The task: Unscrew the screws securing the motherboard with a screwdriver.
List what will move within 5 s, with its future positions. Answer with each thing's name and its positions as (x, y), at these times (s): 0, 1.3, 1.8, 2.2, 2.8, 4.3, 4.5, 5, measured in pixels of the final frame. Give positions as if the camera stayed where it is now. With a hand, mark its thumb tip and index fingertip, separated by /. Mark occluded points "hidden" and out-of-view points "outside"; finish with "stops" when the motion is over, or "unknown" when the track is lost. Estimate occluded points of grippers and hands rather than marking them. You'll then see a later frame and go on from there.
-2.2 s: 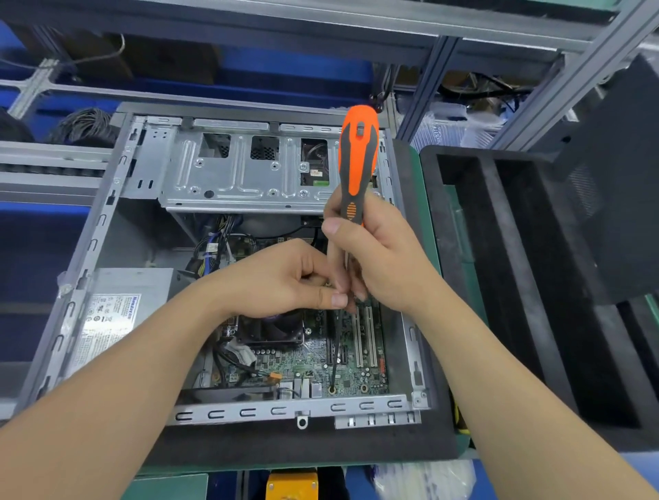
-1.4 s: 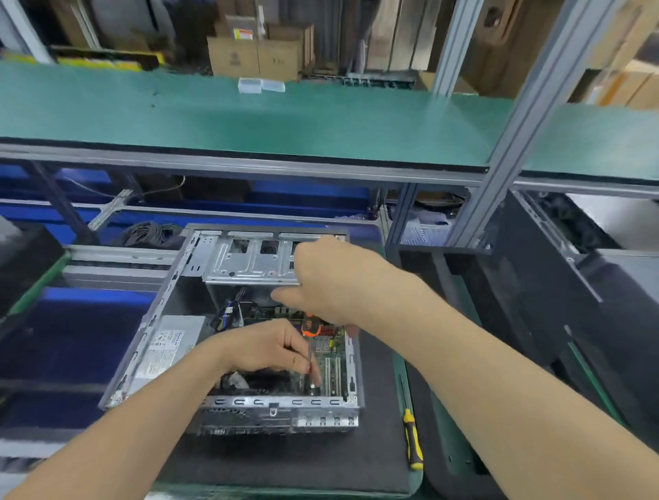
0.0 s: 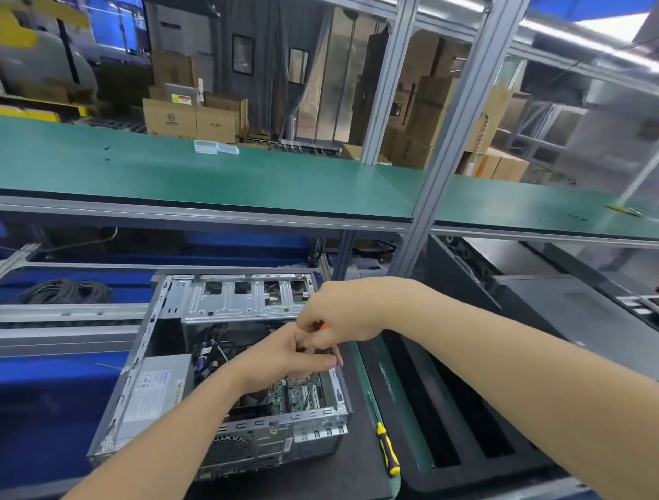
orange and black screwdriver: (323, 327) (312, 339) (309, 327) (309, 341) (315, 343) (309, 346) (309, 332) (308, 333)
left hand: (338, 360)/(335, 362) (324, 362)/(294, 368) (322, 367)/(313, 371) (325, 369)/(313, 369) (325, 366)/(310, 368) (325, 365)/(325, 356) (323, 362)/(307, 366) (328, 361)/(324, 357)
right hand: (311, 338)/(328, 339) (315, 351)/(306, 339) (298, 346)/(314, 336) (313, 354)/(298, 345) (319, 340)/(310, 346) (298, 321)/(317, 324) (311, 339)/(310, 342) (275, 317)/(318, 317)

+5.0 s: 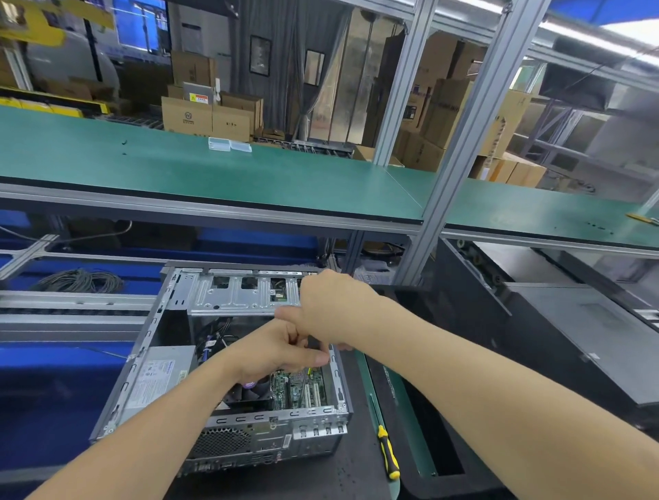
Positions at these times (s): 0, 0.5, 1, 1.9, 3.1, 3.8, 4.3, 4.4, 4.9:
orange and black screwdriver: (311, 330) (310, 331) (302, 322) (295, 276) (313, 281) (287, 295) (294, 292) stops
left hand: (329, 359)/(326, 355) (321, 360)/(317, 351) (315, 370)/(306, 371) (273, 379)/(282, 381) (288, 349)/(292, 353) (315, 375)/(313, 387) (317, 374)/(312, 389) stops
right hand: (278, 311)/(321, 313) (320, 331)/(309, 341) (303, 337)/(288, 311) (286, 318)/(288, 328) (302, 319)/(302, 317) (280, 299)/(283, 304) (285, 297)/(291, 303) stops

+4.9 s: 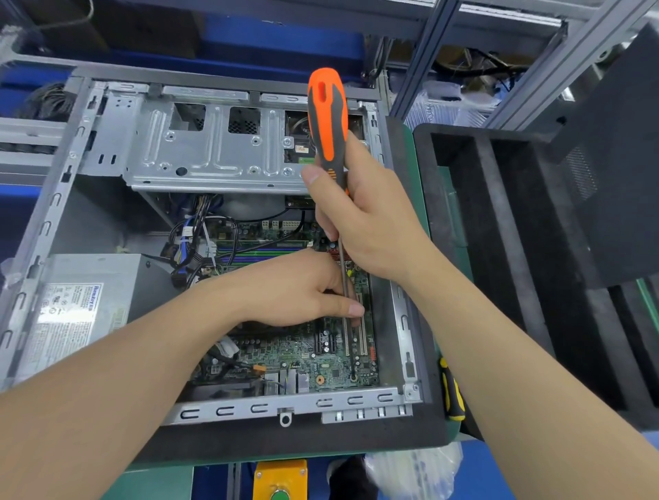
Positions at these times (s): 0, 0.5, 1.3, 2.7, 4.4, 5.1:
orange and black screwdriver: (331, 153) (364, 219) (431, 348) (468, 350) (516, 345) (492, 346)
left hand: (366, 306)/(353, 321) (352, 324)/(370, 315) (414, 389)/(399, 348) (483, 405)/(477, 385) (510, 408)/(450, 361) (481, 389)/(433, 339)
right hand: (313, 166)/(322, 177) (345, 294)/(345, 282) (420, 342)/(509, 347) (529, 360)/(452, 363) (493, 446)/(461, 341) (538, 388)/(490, 373)

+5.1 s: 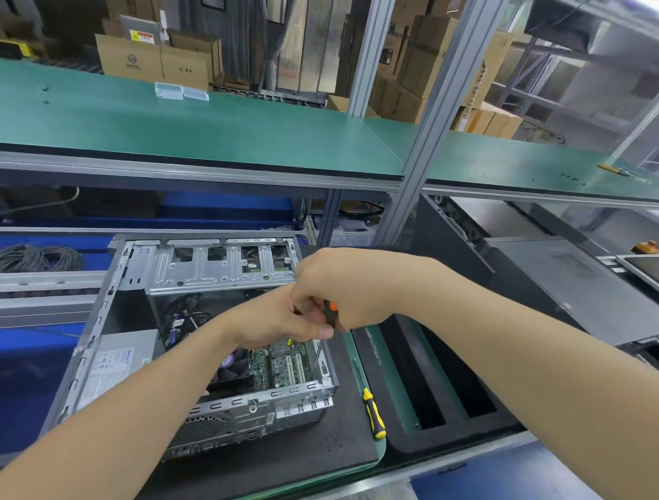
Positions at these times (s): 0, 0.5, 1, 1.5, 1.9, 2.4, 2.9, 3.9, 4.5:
orange and black screwdriver: (331, 313) (326, 299) (329, 315) (333, 316) (328, 322) (336, 323) (328, 303) (259, 268) (287, 239)
left hand: (330, 331)/(322, 333) (333, 339)/(344, 326) (334, 337)/(316, 341) (333, 341)/(326, 337) (339, 341)/(347, 330) (339, 334)/(338, 329) (337, 337)/(338, 335) (269, 352)/(268, 353) (278, 375)/(283, 362)
right hand: (337, 315)/(323, 314) (311, 308)/(319, 303) (287, 279)/(347, 279) (339, 322)/(320, 319) (308, 294)/(337, 296) (301, 292)/(350, 289) (326, 314)/(302, 302) (259, 300)/(268, 314) (279, 266)/(284, 286)

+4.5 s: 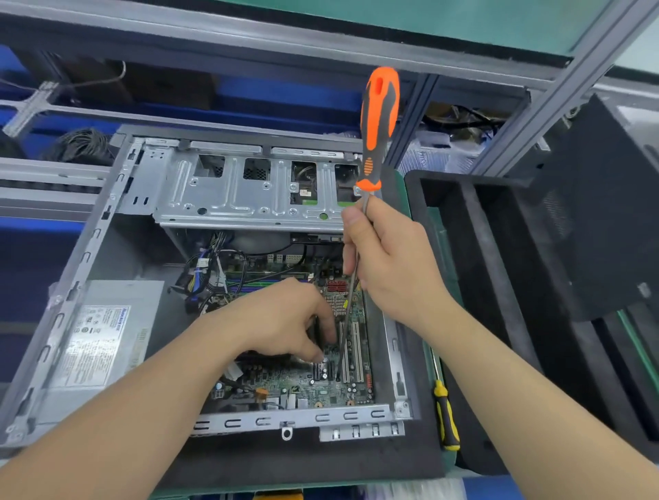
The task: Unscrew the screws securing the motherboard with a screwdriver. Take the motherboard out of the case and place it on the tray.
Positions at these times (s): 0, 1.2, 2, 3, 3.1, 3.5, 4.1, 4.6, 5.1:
orange and black screwdriver: (373, 160) outside (403, 412) stops
green motherboard with CPU fan: (307, 350) (307, 350) (307, 350) (307, 350) (307, 350) (307, 350) (271, 315) (274, 311) (270, 316)
left hand: (328, 358)/(337, 339) (311, 294)/(311, 296) (450, 317)/(475, 297) (510, 355)/(501, 364) (527, 354)/(534, 367) (418, 268)/(447, 265) (187, 267)/(204, 267) (194, 267)/(193, 272) (199, 270)/(195, 255)
right hand: (350, 208)/(354, 243) (540, 206)/(510, 209) (446, 329)/(419, 305) (497, 354)/(482, 366) (505, 345)/(486, 352) (466, 259)/(454, 254) (261, 371)/(262, 294) (259, 348)/(250, 265) (258, 327)/(257, 246)

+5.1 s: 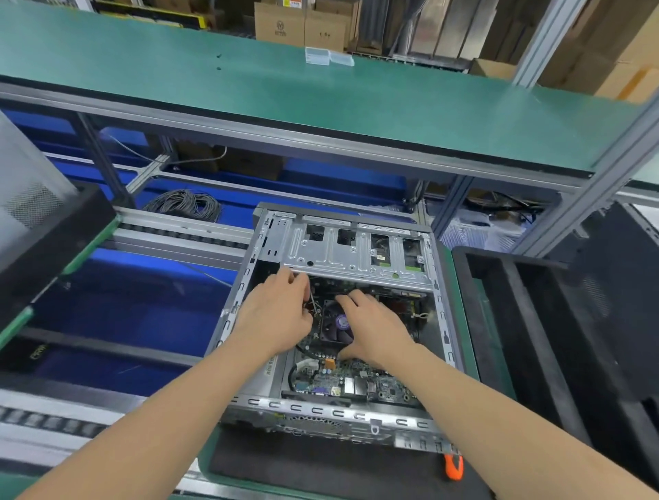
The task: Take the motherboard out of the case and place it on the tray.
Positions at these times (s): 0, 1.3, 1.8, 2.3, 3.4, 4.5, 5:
green motherboard with CPU fan: (350, 348) (364, 333) (364, 333) (364, 333) (362, 340) stops
black cable bundle with orange connector: (305, 366) (308, 371) (306, 372) (317, 351) (310, 324) (297, 316) (299, 319)
left hand: (306, 306)/(306, 295) (328, 334)/(350, 319) (335, 327)/(342, 311) (336, 324)/(346, 320) (302, 330)/(314, 320) (305, 319)/(301, 307) (294, 321)/(302, 313)
right hand: (337, 358)/(340, 294) (313, 375)/(320, 359) (307, 368)/(328, 370) (317, 353)/(333, 360) (370, 389)/(339, 376) (357, 352)/(312, 335) (358, 318)/(324, 311)

